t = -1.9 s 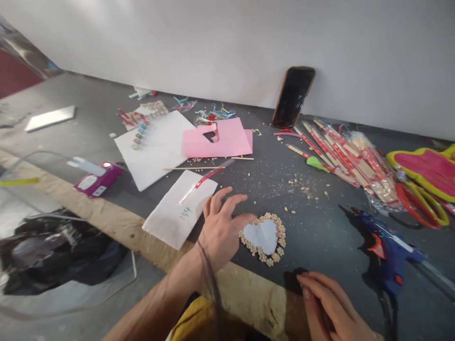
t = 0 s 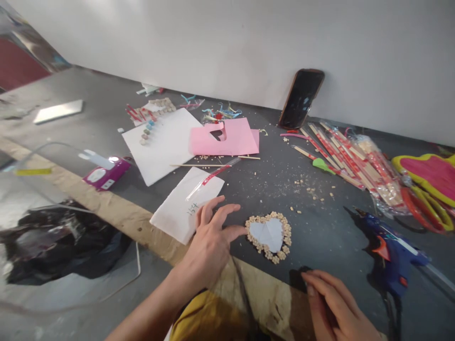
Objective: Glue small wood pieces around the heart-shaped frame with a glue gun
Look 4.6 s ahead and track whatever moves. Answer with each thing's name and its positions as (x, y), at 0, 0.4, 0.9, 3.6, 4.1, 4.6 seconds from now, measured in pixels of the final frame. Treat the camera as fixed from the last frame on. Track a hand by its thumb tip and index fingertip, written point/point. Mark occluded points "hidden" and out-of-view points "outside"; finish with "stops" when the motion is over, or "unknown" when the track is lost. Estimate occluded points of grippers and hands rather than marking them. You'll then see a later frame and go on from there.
left hand: (221, 232)/(248, 233) (230, 235)/(251, 240) (238, 238)/(257, 246) (262, 258)/(274, 265) unknown
right hand: (314, 292)/(305, 278) (313, 291)/(303, 276) (313, 291)/(303, 275) (314, 293)/(303, 277) (316, 264)/(305, 241) (286, 234)/(277, 218)

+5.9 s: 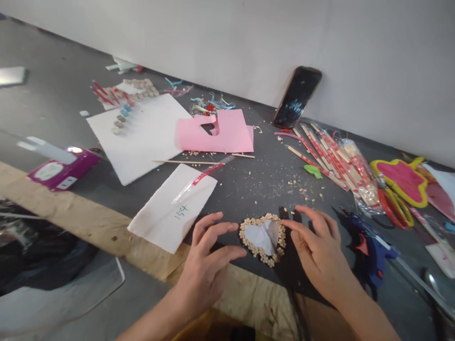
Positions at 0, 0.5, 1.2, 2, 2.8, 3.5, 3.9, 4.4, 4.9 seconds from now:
left hand: (222, 248)/(245, 253) (221, 249)/(244, 253) (223, 248)/(244, 253) (220, 248)/(244, 253) (222, 247)/(245, 252) (243, 257)/(258, 252) (264, 260)/(273, 258) (275, 260)/(276, 260) (273, 256)/(274, 261)
right hand: (295, 233)/(284, 224) (300, 242)/(288, 233) (300, 261)/(287, 248) (298, 267)/(285, 254) (278, 265)/(271, 262) (282, 273)/(274, 269) (281, 274)/(279, 270) (286, 277)/(281, 274) (289, 283)/(284, 279)

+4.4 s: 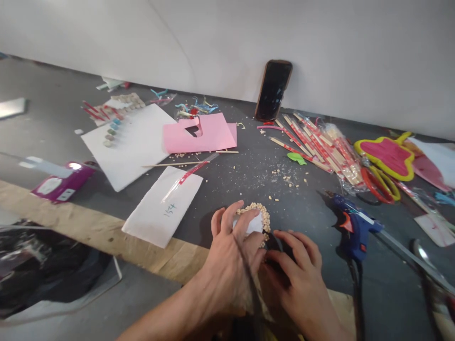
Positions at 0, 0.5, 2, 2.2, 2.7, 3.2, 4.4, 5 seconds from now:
right hand: (271, 259)/(267, 256) (274, 264)/(270, 261) (273, 245)/(267, 237) (272, 247)/(270, 239) (272, 243)/(269, 241) (270, 244)/(269, 241) (265, 242)/(258, 234) (266, 242)/(260, 236)

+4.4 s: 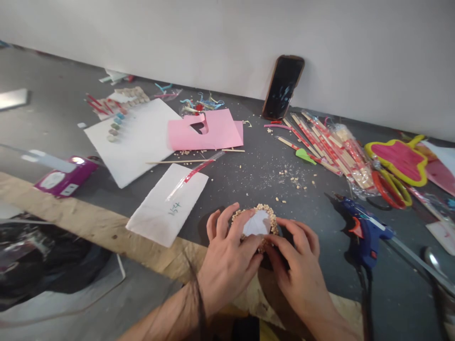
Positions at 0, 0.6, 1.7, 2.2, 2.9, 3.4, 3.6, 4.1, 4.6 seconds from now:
left hand: (258, 247)/(264, 241) (257, 246)/(258, 247) (256, 243)/(257, 245) (254, 244)/(256, 245) (254, 245)/(258, 244) (252, 241)/(257, 245) (254, 240)/(256, 246) (233, 232)/(239, 227) (241, 233)/(244, 232)
right hand: (272, 245)/(265, 237) (273, 246)/(267, 239) (274, 249)/(267, 240) (274, 250)/(267, 242) (272, 248)/(267, 242) (284, 251)/(281, 242) (284, 252)/(281, 244) (288, 253)/(284, 244) (259, 248)/(258, 235)

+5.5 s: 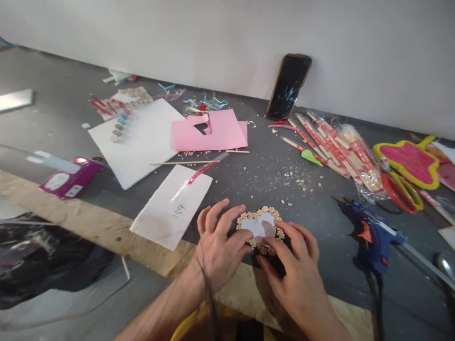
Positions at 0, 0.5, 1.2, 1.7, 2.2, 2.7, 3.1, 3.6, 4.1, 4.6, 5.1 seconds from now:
left hand: (245, 238)/(252, 237) (252, 243)/(261, 242) (261, 249)/(265, 249) (234, 246)/(236, 223) (225, 230)/(208, 254) (221, 206)/(219, 207) (208, 193)/(200, 176) (210, 195)/(204, 177) (212, 197)/(208, 178) stops
right hand: (265, 250)/(264, 240) (268, 250)/(266, 239) (295, 259)/(292, 247) (302, 231)/(291, 216) (330, 252)/(339, 262) (295, 238)/(288, 219) (280, 226)/(270, 215) (273, 228)/(262, 215) (264, 230)/(253, 218) (259, 231)/(248, 218) (255, 238)/(242, 225)

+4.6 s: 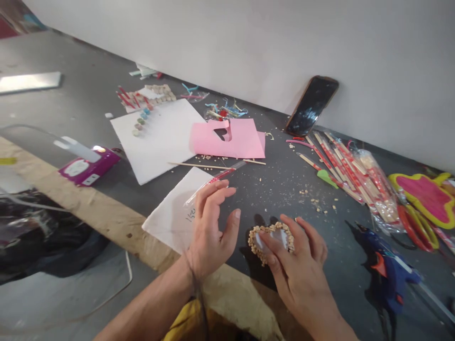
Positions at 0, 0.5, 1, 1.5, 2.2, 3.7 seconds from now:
left hand: (233, 209)/(234, 191) (233, 210)/(234, 192) (237, 212)/(244, 198) (240, 215)/(253, 213) stops
right hand: (273, 249)/(262, 234) (269, 257)/(257, 241) (276, 262)/(259, 248) (282, 272)/(264, 255) (291, 287)/(273, 270) (309, 303)/(293, 282)

